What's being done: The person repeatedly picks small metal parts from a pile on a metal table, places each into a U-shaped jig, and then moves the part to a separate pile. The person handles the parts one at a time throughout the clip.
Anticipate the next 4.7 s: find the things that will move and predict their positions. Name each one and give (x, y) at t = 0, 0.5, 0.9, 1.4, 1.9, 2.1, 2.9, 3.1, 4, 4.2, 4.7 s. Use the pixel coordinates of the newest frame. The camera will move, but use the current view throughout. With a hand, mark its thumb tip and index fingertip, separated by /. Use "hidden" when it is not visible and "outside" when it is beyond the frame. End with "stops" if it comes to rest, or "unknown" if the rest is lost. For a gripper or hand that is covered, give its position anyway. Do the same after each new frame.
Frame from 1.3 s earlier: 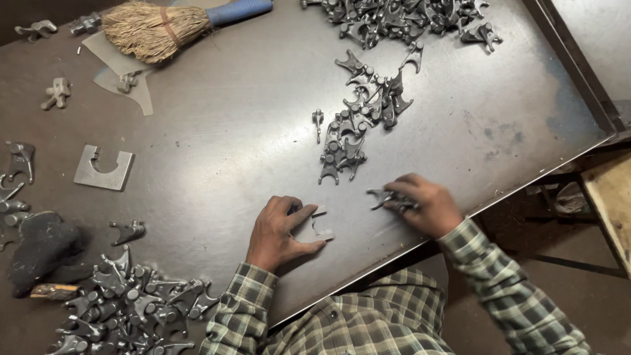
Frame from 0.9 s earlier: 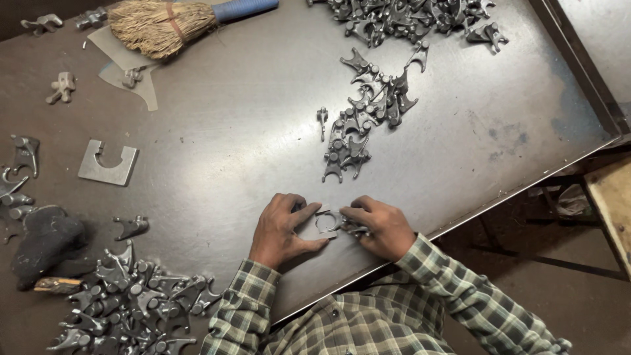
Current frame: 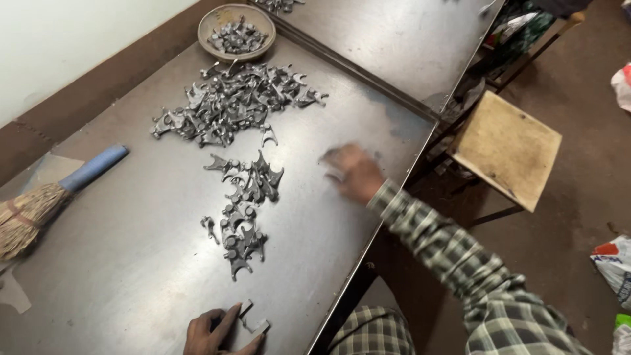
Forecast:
small metal fork part: (254, 244) (255, 242) (278, 249) (276, 292) (272, 303) (296, 268) hidden hidden hidden hidden hidden
small metal fork part: hidden hidden (264, 260) (262, 261) (262, 261) (262, 261) (259, 308) (255, 313) hidden hidden hidden
small metal fork part: (239, 262) (239, 262) (239, 262) (239, 262) (239, 262) (239, 262) (239, 262) (239, 262) (243, 266) (268, 274) (277, 289)
left hand: (260, 333)/(239, 300) (255, 338)/(235, 309) stops
right hand: (331, 175)/(328, 158) (262, 244)/(242, 237) (275, 262)/(267, 247) (277, 307)/(266, 282) (269, 315)/(258, 301) (281, 276)/(273, 269) (268, 313)/(259, 297) (264, 316)/(255, 301) (251, 265)/(229, 266) (271, 274)/(255, 271) (282, 295)/(273, 289)

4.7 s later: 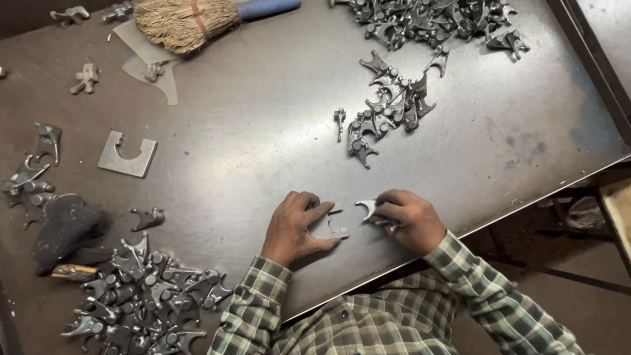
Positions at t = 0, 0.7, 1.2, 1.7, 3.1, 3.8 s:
small metal fork part: (376, 212) (364, 220) (374, 221) hidden hidden hidden
small metal fork part: hidden hidden hidden hidden (380, 198) (359, 219)
right hand: (381, 220)/(378, 210) (376, 227)/(361, 207) (393, 224)/(379, 206) (515, 108)/(538, 77) (368, 214)/(373, 204) (359, 226)/(355, 209)

